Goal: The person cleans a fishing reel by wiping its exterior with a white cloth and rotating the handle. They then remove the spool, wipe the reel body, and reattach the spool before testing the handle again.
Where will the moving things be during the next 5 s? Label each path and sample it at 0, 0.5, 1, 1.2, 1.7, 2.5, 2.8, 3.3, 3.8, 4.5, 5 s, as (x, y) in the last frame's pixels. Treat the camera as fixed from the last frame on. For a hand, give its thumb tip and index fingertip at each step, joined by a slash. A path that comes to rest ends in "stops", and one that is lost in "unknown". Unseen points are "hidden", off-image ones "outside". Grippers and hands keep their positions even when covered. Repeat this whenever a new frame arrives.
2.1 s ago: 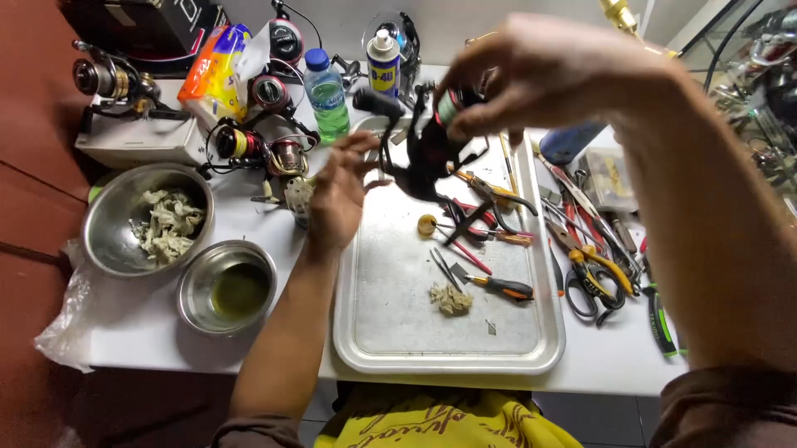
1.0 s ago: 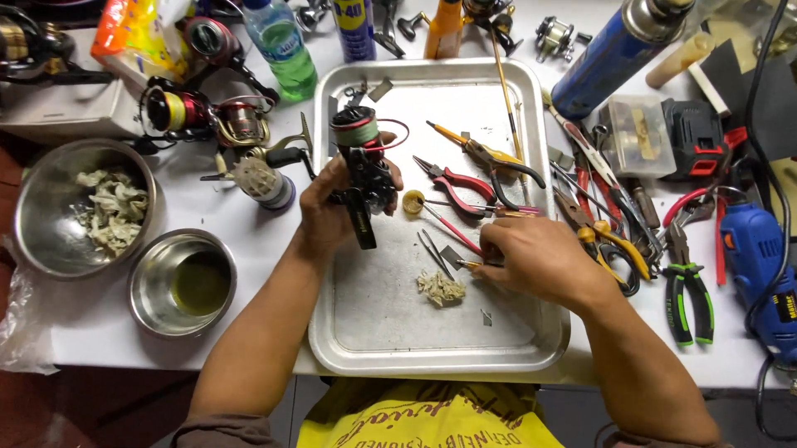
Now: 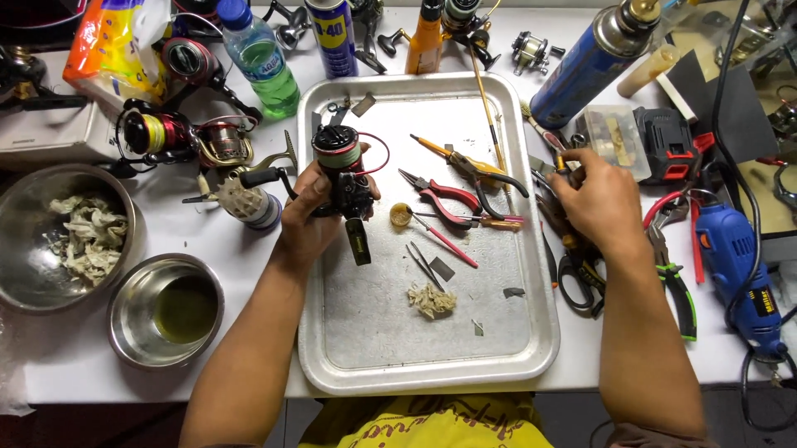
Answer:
black spinning reel with red bail: (346, 178) (334, 173) (330, 171) (327, 173) (333, 173) (349, 186) (351, 189) (349, 187) stops
black and orange screwdriver: (563, 168) (543, 189) (545, 205) stops
red-handled pliers: (442, 199) (442, 199) (429, 193) (436, 192) (579, 198) (582, 210) stops
yellow screwdriver: (461, 161) (461, 161) (461, 161) (461, 161) (461, 161) (530, 165) (604, 199) (584, 178) stops
black-handled cutters: (484, 182) (484, 182) (484, 182) (484, 182) (484, 182) (484, 182) (484, 182) (471, 198) (633, 202) (635, 223) (635, 223)
screwdriver with clear red handle: (483, 221) (483, 221) (483, 221) (483, 221) (483, 221) (483, 221) (483, 221) (483, 221) (483, 221) (453, 219) (534, 188)
left hand: (322, 183)/(366, 145) (313, 178)/(356, 138) (304, 177)/(349, 135) (301, 177)/(349, 135) (315, 179)/(353, 140) (324, 194)/(359, 166) (328, 192)/(360, 167) (330, 194)/(362, 162) (329, 193)/(359, 161) (323, 191)/(358, 158) (321, 190)/(358, 159)
right hand: (554, 180)/(564, 161) (548, 173)/(554, 161) (441, 219)/(436, 180) (452, 213)/(442, 172) (572, 210)/(601, 181) (531, 198)/(539, 173) (612, 224)/(622, 202) (472, 227)/(487, 191) (613, 218)/(654, 200) (447, 254)/(459, 241) (516, 225)/(515, 212)

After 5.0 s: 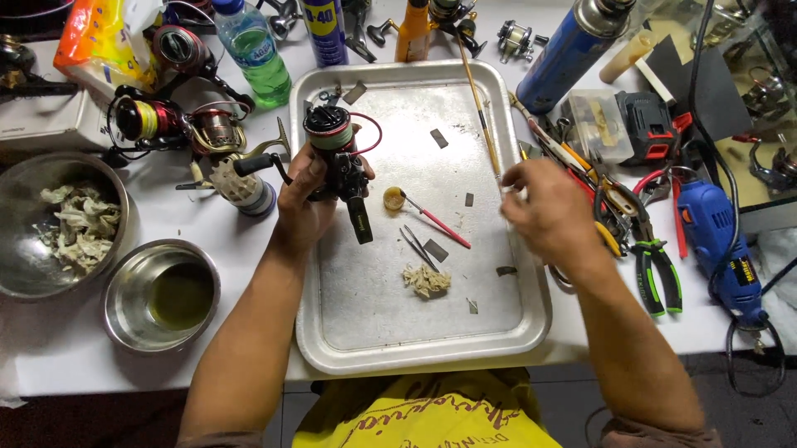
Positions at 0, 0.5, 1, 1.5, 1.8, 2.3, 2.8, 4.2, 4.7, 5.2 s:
black spinning reel with red bail: (339, 158) (316, 153) (276, 154) (243, 153) (260, 150) (312, 142) (320, 147) (309, 160) (317, 159) (328, 163)
small red brush: (438, 223) (438, 223) (430, 181) (395, 157) (387, 82) (413, 96) (414, 104) stops
small yellow grease cup: (394, 198) (394, 198) (394, 198) (391, 177) (384, 101) stops
metal tweezers: (418, 248) (418, 248) (418, 248) (418, 248) (418, 248) (418, 248) (418, 248) (571, 162) hidden hidden
long wooden paintbrush: (479, 112) (479, 112) (479, 112) (479, 112) (479, 112) (479, 112) (479, 112) (479, 112) (477, 109) (476, 90)
left hand: (316, 163)/(352, 135) (289, 159)/(338, 131) (242, 166)/(302, 137) (204, 163)/(281, 121) (235, 160)/(277, 97) (289, 143)/(326, 131) (301, 150)/(320, 125) (292, 173)/(319, 134) (294, 170)/(331, 142) (308, 178)/(339, 141)
right hand: (506, 201)/(505, 188) (478, 213)/(482, 196) (430, 196)/(434, 191) (387, 198)/(398, 171) (381, 113)/(392, 89) (416, 95)/(419, 89) (415, 110)/(416, 94) (555, 215)/(573, 221) (479, 143)/(497, 138) (504, 110)/(510, 105)

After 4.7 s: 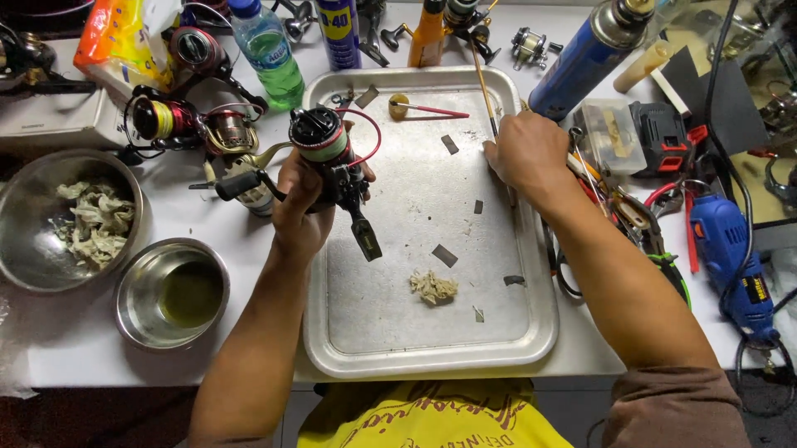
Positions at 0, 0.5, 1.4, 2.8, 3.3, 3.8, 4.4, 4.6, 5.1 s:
black spinning reel with red bail: (333, 164) (342, 168) (308, 185) (141, 342) (61, 296) (131, 274) (299, 250) (306, 254) (310, 246)
long wooden paintbrush: (491, 115) (489, 95) (491, 107) stops
clean white tissue: (158, 0) (158, 0) (158, 0) (158, 0) outside (257, 74) (449, 199) (396, 269) (402, 276)
left hand: (310, 175)/(347, 147) (323, 183)/(353, 146) (263, 192)/(317, 151) (37, 370)/(189, 282) outside/(84, 262) (58, 295)/(167, 243) (222, 260)/(322, 212) (238, 257)/(337, 215) (242, 250)/(335, 216)
right hand: (491, 149)/(510, 145) (518, 116)/(524, 112) (488, 155)/(492, 163) (26, 148)/(9, 137) outside unknown

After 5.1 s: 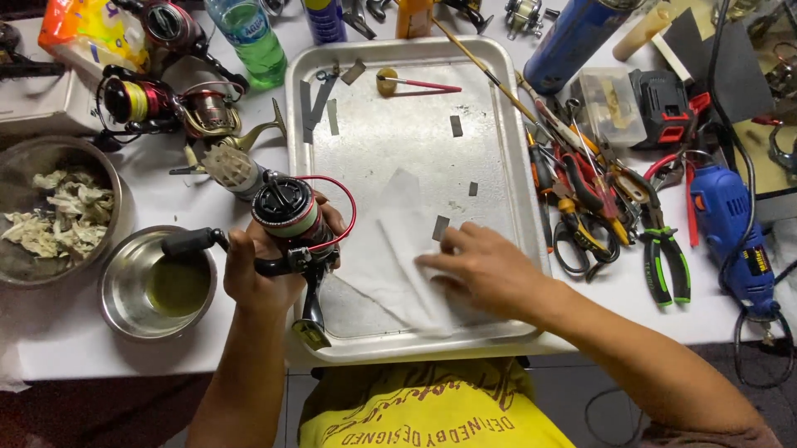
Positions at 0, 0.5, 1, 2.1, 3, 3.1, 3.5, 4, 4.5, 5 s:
black spinning reel with red bail: (296, 229) (288, 229) (273, 229) (287, 226) (307, 226) (304, 225) (291, 215) (306, 206) (304, 202) (298, 199)
clean white tissue: (396, 259) (387, 261) (387, 261) (387, 261) (387, 261) (387, 261) (387, 261) (392, 252) (420, 156) (389, 181)
wide dark sandpaper piece: (440, 228) (456, 217) hidden (315, 102) (315, 102) (315, 102) (315, 102) (315, 102) (315, 102) hidden
rectangular dark sandpaper piece: (456, 126) (456, 126) (456, 126) (457, 131) (337, 96) stops
curved dark sandpaper piece: (509, 259) (509, 259) (509, 259) (509, 259) (510, 257) (508, 261) (452, 239) (377, 209) (420, 120) (374, 160)
left hand: (223, 235)/(323, 198) (217, 238)/(315, 200) (203, 241)/(302, 198) (231, 231)/(311, 198) (244, 230)/(326, 196) (246, 230)/(325, 196) (231, 223)/(309, 188) (255, 210)/(312, 188) (251, 202)/(312, 185) (245, 203)/(309, 185)
right hand: (439, 276)/(425, 260) (461, 223)/(460, 209) (477, 198)/(474, 181) (455, 129)/(456, 120) (516, 267)/(515, 244) (517, 269)/(512, 251) (380, 94)/(377, 82) (382, 271)/(390, 213) (401, 174)/(430, 131) (383, 199)/(378, 165)

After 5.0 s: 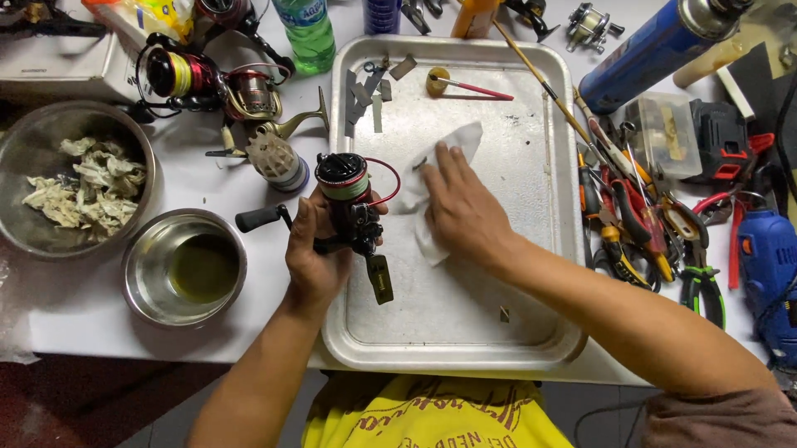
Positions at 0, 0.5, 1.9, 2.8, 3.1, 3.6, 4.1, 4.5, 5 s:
black spinning reel with red bail: (350, 202) (342, 205) (341, 204) (361, 207) (365, 213) (373, 206) (368, 205) (352, 201) (350, 201)
clean white tissue: (438, 189) (412, 274) (432, 142) (446, 326) (503, 269) (531, 183) (466, 316) (394, 288) (505, 192)
left hand: (298, 202)/(362, 188) (300, 205)/(343, 167) (285, 208)/(350, 186) (313, 208)/(369, 189) (317, 213)/(371, 191) (341, 204)/(367, 176) (327, 202)/(375, 185) (300, 205)/(358, 183) (298, 203)/(358, 185)
right hand: (425, 205)/(422, 168) (403, 274)/(371, 234) (422, 175)/(413, 161) (466, 350)/(460, 353) (537, 286)/(520, 289) (542, 217)/(535, 210) (474, 343)/(464, 337) (397, 265)/(389, 263) (494, 224)/(489, 213)

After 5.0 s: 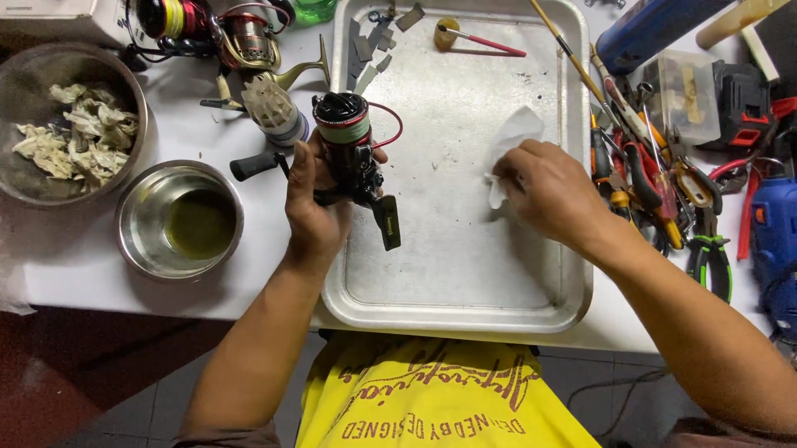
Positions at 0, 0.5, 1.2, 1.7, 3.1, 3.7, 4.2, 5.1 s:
black spinning reel with red bail: (350, 147) (348, 145) (344, 142) (347, 146) (320, 151) (326, 159) (319, 162) (367, 135)
clean white tissue: (514, 147) (468, 108) (408, 261) (502, 209) (464, 287) (401, 293) (397, 102) (490, 150)
left hand: (295, 145)/(359, 131) (290, 144)/(359, 130) (283, 140)/(359, 131) (286, 138)/(362, 131) (257, 152)/(340, 131) (256, 154)/(342, 124) (253, 162)/(338, 124) (304, 131)/(372, 100)
right hand: (500, 184)/(496, 173) (445, 163)/(447, 148) (393, 223)/(391, 219) (518, 190)/(515, 189) (454, 256)/(448, 256) (388, 244)/(385, 245) (412, 76)/(413, 67) (509, 148)/(507, 135)

